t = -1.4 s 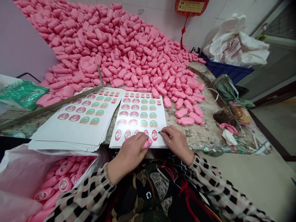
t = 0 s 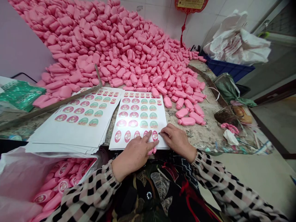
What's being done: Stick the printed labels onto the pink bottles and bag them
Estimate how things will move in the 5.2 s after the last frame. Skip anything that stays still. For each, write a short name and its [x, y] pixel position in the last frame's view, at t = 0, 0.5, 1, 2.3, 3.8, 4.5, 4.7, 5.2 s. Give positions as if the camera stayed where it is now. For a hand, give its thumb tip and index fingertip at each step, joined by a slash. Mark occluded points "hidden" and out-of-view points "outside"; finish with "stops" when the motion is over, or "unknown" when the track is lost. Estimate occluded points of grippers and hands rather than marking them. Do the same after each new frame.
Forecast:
pink bottle: [154, 150] [154, 149] [153, 150] [152, 152] [138, 138] [144, 143] stops
oval pink label: [155, 136] [155, 136] [155, 136] [154, 134] [154, 131] [146, 142] stops
left hand: [149, 150]/[158, 142] [150, 151]/[158, 143] [150, 151]/[159, 142] [152, 153]/[161, 146] [137, 123]/[148, 127] [139, 126]/[147, 130] stops
right hand: [162, 133]/[162, 134] [162, 134]/[161, 136] [161, 134]/[161, 136] [158, 133]/[160, 136] [158, 130]/[162, 131] [153, 139]/[154, 140] stops

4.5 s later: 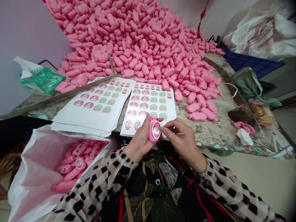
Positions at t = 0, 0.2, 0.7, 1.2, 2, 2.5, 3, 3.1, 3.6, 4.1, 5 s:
pink bottle: [154, 131] [154, 131] [154, 131] [154, 131] [155, 131] [155, 130] [155, 131] [154, 131] [157, 135] [161, 135] [163, 151]
oval pink label: [156, 130] [156, 131] [155, 131] [155, 131] [155, 132] [157, 136] [155, 134] [155, 131] [157, 137] [161, 137] [163, 150]
left hand: [151, 114]/[157, 119] [151, 114]/[158, 119] [151, 113]/[159, 119] [151, 113]/[160, 119] [151, 114]/[162, 120] [160, 123]/[161, 123] [159, 121]/[162, 120] [157, 121]/[161, 120] [160, 123]/[162, 124] [163, 128]/[166, 128] [161, 139]/[167, 137]
right hand: [164, 128]/[164, 129] [163, 128]/[163, 131] [162, 129]/[163, 130] [162, 129]/[162, 131] [162, 130]/[162, 131] [163, 130]/[162, 130] [156, 131]/[161, 126] [153, 134]/[159, 129] [158, 135]/[161, 127] [161, 139]/[167, 127] [172, 158]/[170, 145]

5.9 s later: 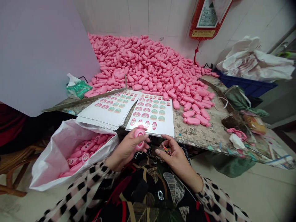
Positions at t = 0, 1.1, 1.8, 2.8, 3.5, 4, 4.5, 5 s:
pink bottle: [192, 121] [192, 121] [188, 120] [147, 132] [154, 139] stops
small thin metal pick: [163, 138] hidden hidden [157, 126] [159, 122] hidden hidden hidden
right hand: [158, 151]/[161, 137] [156, 143]/[156, 141] [193, 124]/[190, 120] [157, 128]/[155, 125] [160, 122]/[161, 124] [159, 123]/[160, 125] [159, 126]/[159, 128] [159, 121]/[159, 124]

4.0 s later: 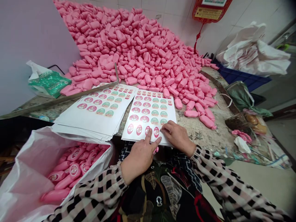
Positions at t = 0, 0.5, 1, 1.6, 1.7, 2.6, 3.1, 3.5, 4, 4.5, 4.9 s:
pink bottle: [156, 149] [157, 149] [157, 150] hidden hidden [150, 152] [150, 142] [149, 142] [149, 143] [151, 142] [128, 137]
oval pink label: [156, 132] [156, 132] [156, 132] [156, 132] [156, 132] [166, 125] [151, 140] [150, 140] [151, 141] [151, 144] [126, 136]
left hand: [153, 150]/[161, 138] [155, 149]/[161, 137] [154, 149]/[162, 136] [153, 150]/[161, 136] [152, 150]/[162, 136] [158, 150]/[157, 135] [146, 123]/[157, 128] [147, 124]/[157, 128] [147, 124]/[158, 129] [157, 133]/[155, 130] [136, 130]/[131, 123]
right hand: [162, 130]/[163, 131] [163, 133]/[162, 134] [162, 127]/[162, 129] [161, 130]/[162, 133] [160, 130]/[163, 132] [169, 125]/[172, 128] [156, 139]/[160, 141] [155, 140]/[158, 141] [155, 139]/[157, 141] [156, 141]/[159, 139] [169, 139]/[173, 137]

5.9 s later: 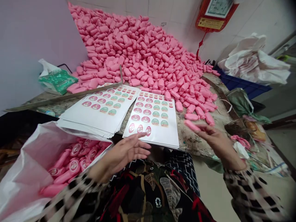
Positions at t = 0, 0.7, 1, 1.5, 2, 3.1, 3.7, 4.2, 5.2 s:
pink bottle: [192, 127] [133, 139] [144, 147] [145, 147] [145, 148] [146, 148] [145, 150] [139, 139] [143, 141]
oval pink label: [148, 131] [148, 131] [148, 131] [148, 131] [148, 131] [148, 131] [154, 129] [146, 136] [146, 140]
left hand: [140, 136]/[148, 135] [145, 145]/[145, 135] [144, 149]/[151, 136] [144, 149]/[152, 138] [144, 150]/[152, 137] [146, 149]/[154, 135] [146, 152]/[153, 139] [134, 122]/[147, 126] [137, 123]/[152, 128]
right hand: [196, 131]/[193, 126] [156, 128]/[155, 128] [155, 128]/[155, 129] [155, 129]/[154, 130] [154, 134]/[154, 135] [151, 129]/[154, 132] [158, 127]/[160, 129] [150, 135]/[154, 137] [149, 138]/[152, 140]

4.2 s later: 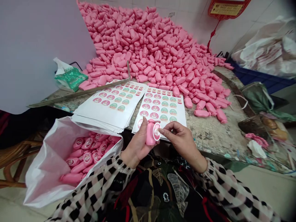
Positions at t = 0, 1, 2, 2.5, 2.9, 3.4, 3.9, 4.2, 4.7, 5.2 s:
pink bottle: [152, 133] [155, 134] [160, 136] [142, 137] hidden hidden hidden hidden hidden hidden
pink bottle: [202, 113] [202, 113] [202, 113] [202, 113] [200, 113] [179, 123] [144, 140] [147, 139] [148, 143] [150, 142]
oval pink label: [157, 131] [157, 135] [160, 136] [142, 134] hidden hidden hidden hidden hidden hidden
left hand: [145, 117]/[157, 122] [148, 118]/[162, 123] [152, 120]/[166, 130] [151, 136]/[146, 128] unknown
right hand: [161, 130]/[165, 132] [160, 133]/[163, 136] [158, 133]/[166, 120] [172, 125]/[174, 120] [204, 116]/[202, 112] [188, 129]/[183, 122] [160, 124]/[157, 124] [156, 121]/[156, 122] stops

